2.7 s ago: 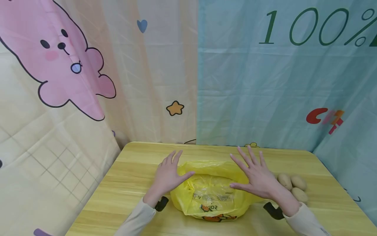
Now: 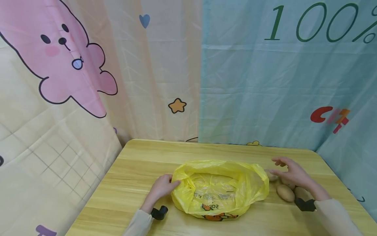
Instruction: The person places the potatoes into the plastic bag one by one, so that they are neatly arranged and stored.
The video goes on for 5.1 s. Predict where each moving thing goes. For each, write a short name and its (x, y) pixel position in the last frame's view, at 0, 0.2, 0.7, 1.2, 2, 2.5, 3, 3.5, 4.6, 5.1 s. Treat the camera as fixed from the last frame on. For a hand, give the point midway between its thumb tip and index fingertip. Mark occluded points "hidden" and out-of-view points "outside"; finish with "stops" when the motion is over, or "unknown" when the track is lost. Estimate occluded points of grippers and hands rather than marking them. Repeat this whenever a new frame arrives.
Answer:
right hand: (271, 166) (272, 169) (269, 173) (268, 176) (266, 176) (266, 176) (266, 175) (267, 174) (267, 171) (269, 170)

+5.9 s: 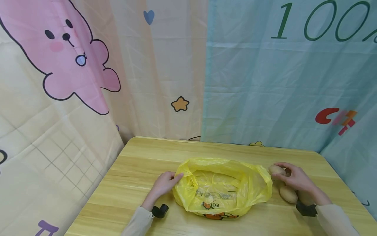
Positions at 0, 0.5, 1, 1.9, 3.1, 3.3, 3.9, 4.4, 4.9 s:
light brown potato: (277, 171) (278, 168) (277, 167) (275, 163) (268, 159) (266, 160) (259, 163) (251, 166) (245, 169)
right hand: (273, 170) (276, 167) (274, 166) (272, 163) (266, 160) (263, 161) (256, 165) (248, 168) (242, 170)

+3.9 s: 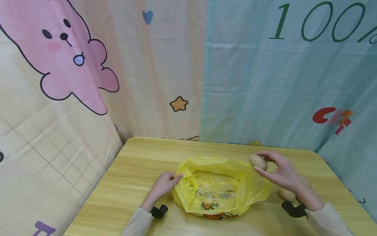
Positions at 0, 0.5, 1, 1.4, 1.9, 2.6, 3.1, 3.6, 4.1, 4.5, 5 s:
light brown potato: (258, 162) (250, 166) (243, 168) (238, 168) (229, 169) (220, 171) (215, 173) (212, 175) (209, 177) (208, 178) (206, 180)
right hand: (255, 164) (247, 168) (240, 169) (235, 170) (226, 171) (216, 173) (211, 175) (208, 177) (205, 179) (203, 180) (202, 182)

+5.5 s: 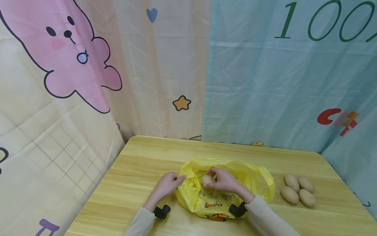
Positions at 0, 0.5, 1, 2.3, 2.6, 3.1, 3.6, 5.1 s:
right hand: (204, 182) (204, 182) (203, 183) (204, 183) (205, 182) (207, 182) (211, 181) (223, 174)

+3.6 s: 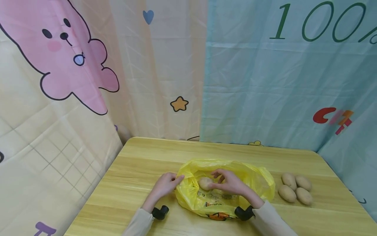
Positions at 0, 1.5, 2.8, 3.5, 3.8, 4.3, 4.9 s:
right hand: (209, 182) (221, 174) (236, 162) (247, 157) (255, 154) (267, 153) (277, 158)

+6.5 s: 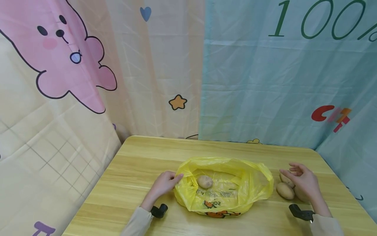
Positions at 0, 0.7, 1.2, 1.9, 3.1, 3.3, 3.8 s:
right hand: (287, 169) (288, 172) (287, 174) (284, 174) (279, 174) stops

